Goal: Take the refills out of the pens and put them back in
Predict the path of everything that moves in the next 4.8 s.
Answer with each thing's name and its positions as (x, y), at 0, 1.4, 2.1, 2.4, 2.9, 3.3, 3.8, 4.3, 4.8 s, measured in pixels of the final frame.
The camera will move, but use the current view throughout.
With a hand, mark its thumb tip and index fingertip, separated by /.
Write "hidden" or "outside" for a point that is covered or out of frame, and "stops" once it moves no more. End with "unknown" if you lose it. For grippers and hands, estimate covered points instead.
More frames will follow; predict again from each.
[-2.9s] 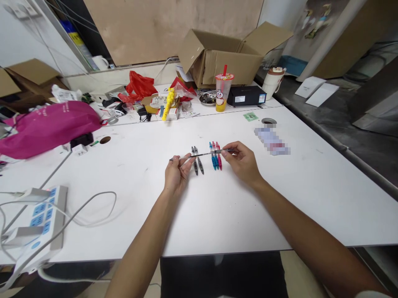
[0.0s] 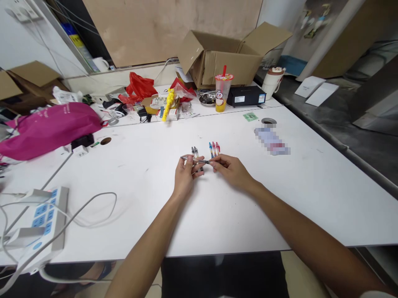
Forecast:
black gel pen: (199, 161) (197, 161) (197, 162) (196, 163) (193, 166) (201, 157) stops
left hand: (193, 154)/(193, 158) (192, 154)/(187, 157) (193, 155)/(189, 155) (192, 156)/(188, 154) (187, 154)/(181, 151) (189, 154)/(182, 148) (190, 158)/(190, 157) (204, 174)/(205, 160) (203, 176)/(203, 158)
right hand: (212, 163)/(212, 169) (210, 166)/(209, 167) (208, 167)/(210, 178) (208, 168)/(205, 179) (211, 169)/(207, 168) (208, 172)/(207, 170) (206, 169)/(206, 169) (214, 170)/(208, 158) (214, 165)/(207, 158)

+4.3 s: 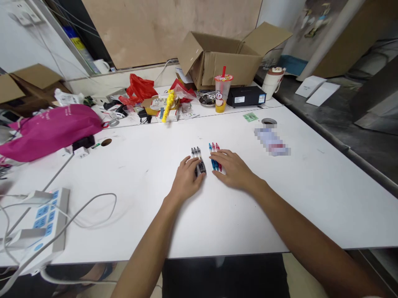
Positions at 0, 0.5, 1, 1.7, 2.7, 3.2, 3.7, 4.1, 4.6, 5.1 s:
blue gel pen: (212, 156) (211, 155) (210, 148) (199, 163) (199, 162) (197, 161) (190, 159) (193, 159) (181, 159) (197, 162)
left hand: (203, 175)/(204, 162) (203, 177)/(203, 160) (202, 168)/(198, 156) (192, 155)/(191, 158) (189, 154)/(189, 161) (181, 154)/(183, 160) (176, 153)/(178, 159) (181, 152)/(182, 158) (171, 153)/(175, 157) (184, 153)/(187, 159)
right hand: (214, 171)/(208, 159) (214, 167)/(206, 159) (219, 158)/(211, 152) (207, 169)/(212, 177) (210, 165)/(208, 160) (213, 163)/(211, 160) (223, 152)/(221, 151) (212, 161)/(213, 162) (218, 155)/(219, 162) (211, 163)/(212, 170)

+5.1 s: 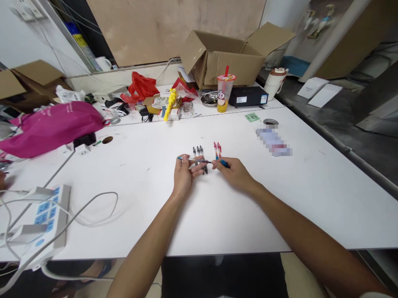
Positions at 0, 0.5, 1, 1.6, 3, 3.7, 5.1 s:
blue gel pen: (199, 161) (197, 159) (201, 162) (200, 160) (193, 166) (205, 159) (207, 158)
left hand: (186, 152)/(189, 158) (181, 152)/(183, 156) (190, 154)/(191, 158) (193, 154)/(191, 159) (185, 153)/(179, 149) (190, 154)/(183, 147) (194, 157)/(196, 159)
right hand: (213, 162)/(213, 169) (215, 164)/(211, 161) (212, 166)/(207, 159) (213, 163)/(214, 167) (211, 167)/(216, 176) (210, 171)/(220, 181) (222, 156)/(215, 153)

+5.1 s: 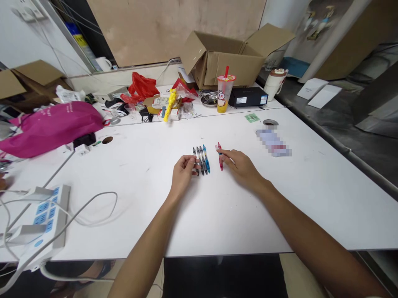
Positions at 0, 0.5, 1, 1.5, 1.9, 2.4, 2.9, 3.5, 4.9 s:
pink pen with blue grip: (220, 153) (197, 161) (199, 162) (200, 161) (199, 160) (192, 157) (197, 160) (185, 156) (199, 160)
left hand: (194, 158)/(196, 160) (190, 152)/(193, 153) (192, 153)/(196, 157) (191, 153)/(195, 156) (187, 152)/(191, 158) (177, 151)/(183, 156) (186, 151)/(190, 157) (175, 150)/(180, 154) (188, 152)/(192, 155)
right hand: (222, 157)/(215, 154) (217, 164)/(209, 160) (212, 165)/(210, 175) (212, 164)/(211, 160) (212, 164)/(212, 161) (224, 154)/(226, 152) (213, 162)/(214, 165) (219, 156)/(222, 164) (215, 166)/(208, 162)

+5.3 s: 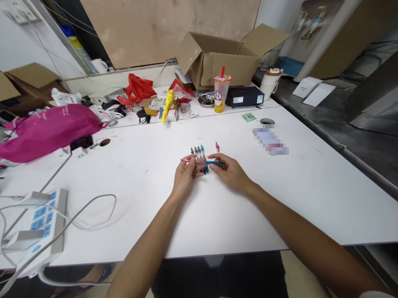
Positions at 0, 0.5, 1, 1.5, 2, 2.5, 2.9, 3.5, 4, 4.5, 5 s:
pink pen with blue grip: (201, 162) (199, 162) (199, 161) (200, 160) (199, 162) (193, 164) (193, 166) (208, 157) stops
pink gel pen: (218, 150) (218, 150) (218, 150) (218, 150) (218, 150) (218, 150) (218, 150) (218, 150) (217, 155) (198, 160) (198, 161)
left hand: (195, 156)/(196, 157) (194, 156)/(192, 159) (194, 155)/(192, 158) (193, 155)/(191, 158) (192, 156)/(191, 158) (188, 156)/(178, 151) (188, 156)/(181, 152) (189, 157)/(189, 156) (189, 158)/(190, 158) (190, 155)/(190, 154) (191, 155)/(191, 159)
right hand: (210, 165)/(208, 163) (210, 164)/(210, 168) (210, 165)/(208, 168) (210, 165)/(209, 164) (208, 168)/(208, 170) (208, 168)/(207, 168) (204, 179)/(210, 182) (209, 168)/(216, 179) (219, 163)/(224, 169) (206, 167)/(209, 168) (209, 168)/(208, 174)

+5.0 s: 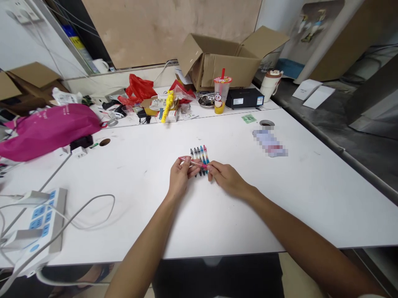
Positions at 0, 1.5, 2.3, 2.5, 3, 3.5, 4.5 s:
pink gel pen: (198, 163) (188, 158) (193, 160) (189, 158) (183, 158) (197, 163) (199, 163)
left hand: (191, 156)/(191, 160) (174, 157)/(177, 159) (182, 154)/(182, 158) (176, 154)/(179, 158) (175, 155)/(179, 157) (187, 155)/(189, 160) (190, 157)/(191, 160)
right hand: (208, 169)/(207, 175) (222, 153)/(223, 154) (211, 162)/(210, 163) (215, 159)/(214, 161) (217, 159)/(216, 160) (210, 163)/(212, 167) (210, 166)/(208, 164)

